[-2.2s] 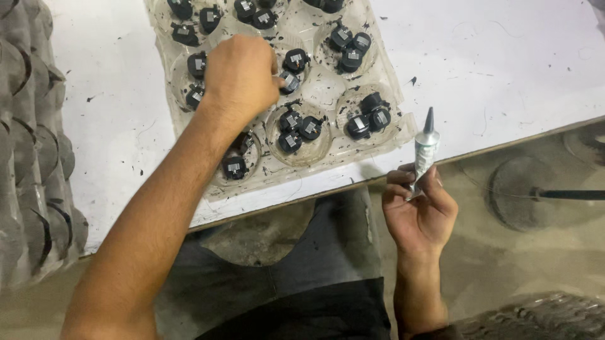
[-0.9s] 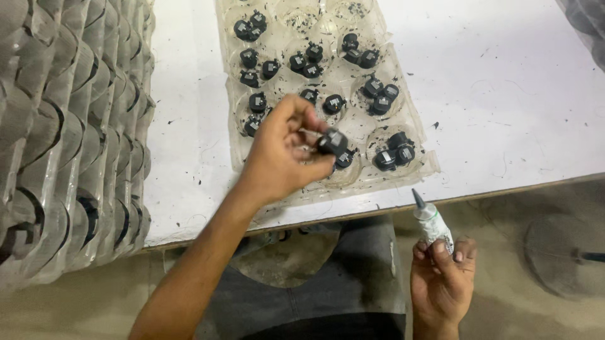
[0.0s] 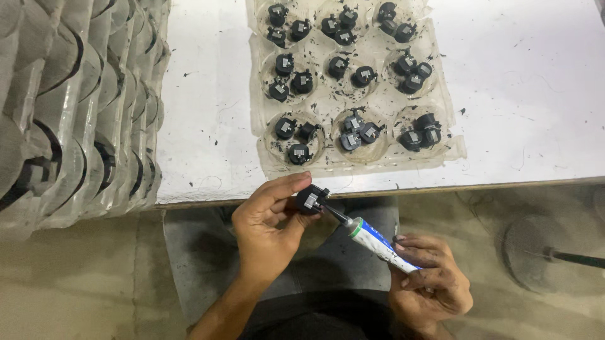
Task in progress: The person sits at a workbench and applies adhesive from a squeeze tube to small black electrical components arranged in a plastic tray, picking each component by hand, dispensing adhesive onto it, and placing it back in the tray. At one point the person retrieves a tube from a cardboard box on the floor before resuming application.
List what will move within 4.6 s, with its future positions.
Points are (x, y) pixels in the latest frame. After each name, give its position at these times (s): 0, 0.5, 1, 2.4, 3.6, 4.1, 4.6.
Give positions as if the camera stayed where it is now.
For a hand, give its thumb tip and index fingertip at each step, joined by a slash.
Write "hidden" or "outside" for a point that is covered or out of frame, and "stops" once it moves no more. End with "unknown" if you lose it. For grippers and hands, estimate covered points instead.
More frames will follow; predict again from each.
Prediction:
white and blue adhesive tube: (375, 243) (372, 244) (374, 246) (381, 245) (411, 233) (403, 234) (419, 232)
small black round component: (311, 198) (313, 202) (315, 203) (327, 218) hidden hidden hidden
small black round component: (363, 76) (363, 76) (363, 76) (363, 76) (363, 76) (360, 92) (358, 109)
left hand: (314, 208)/(308, 181) (317, 213)/(312, 184) (320, 217)/(314, 185) (323, 228)/(333, 205) (350, 99)/(318, 80) (357, 80)/(362, 67) (364, 125)/(371, 101)
right hand: (382, 250)/(409, 276) (381, 250)/(406, 274) (387, 253)/(410, 280) (399, 254)/(423, 279) (415, 246)/(441, 269) (406, 244)/(430, 268) (418, 245)/(443, 269)

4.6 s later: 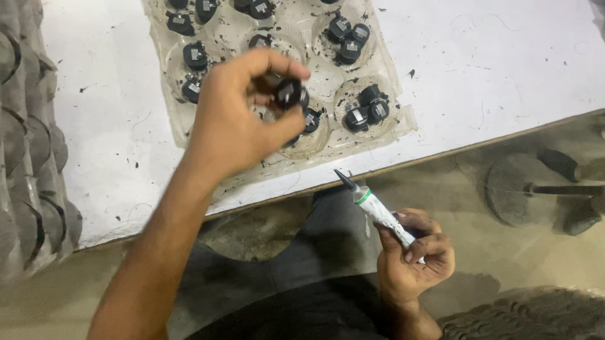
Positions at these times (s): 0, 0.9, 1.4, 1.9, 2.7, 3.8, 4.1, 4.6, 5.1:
white and blue adhesive tube: (381, 213) (338, 221) (341, 224) (344, 224) (368, 116) (332, 235) (338, 218) (366, 135) (400, 205)
small black round component: (288, 93) (266, 184) (270, 189) (271, 190) (273, 193) (262, 227) (259, 220) (264, 178) hidden
left hand: (296, 111)/(296, 82) (272, 193)/(263, 163) (279, 201)/(268, 166) (284, 206)/(273, 169) (276, 207)/(275, 175) (255, 242)/(270, 206) (251, 232)/(270, 201) (272, 190)/(265, 159) (299, 53)/(280, 32)
right hand: (381, 229)/(409, 249) (354, 228)/(380, 256) (365, 234)/(387, 258) (362, 230)/(389, 251) (376, 136)/(389, 150) (357, 240)/(382, 271) (356, 222)/(386, 232) (378, 155)/(392, 166) (411, 218)/(425, 231)

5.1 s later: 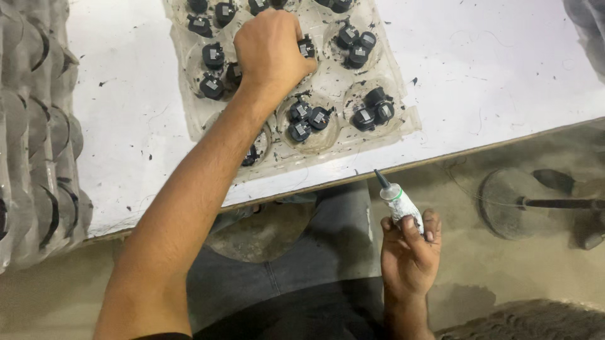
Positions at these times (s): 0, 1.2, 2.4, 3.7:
white and blue adhesive tube: (403, 207) (379, 226) (367, 228) (357, 243)
small black round component: (300, 131) (302, 132) (287, 190) (292, 198)
left hand: (309, 62)/(291, 41) (297, 138)/(294, 118) (301, 208)/(290, 165) (302, 214)/(294, 179)
right hand: (413, 219)/(427, 232) (389, 238)/(405, 248) (379, 236)/(411, 257) (375, 251)/(400, 281)

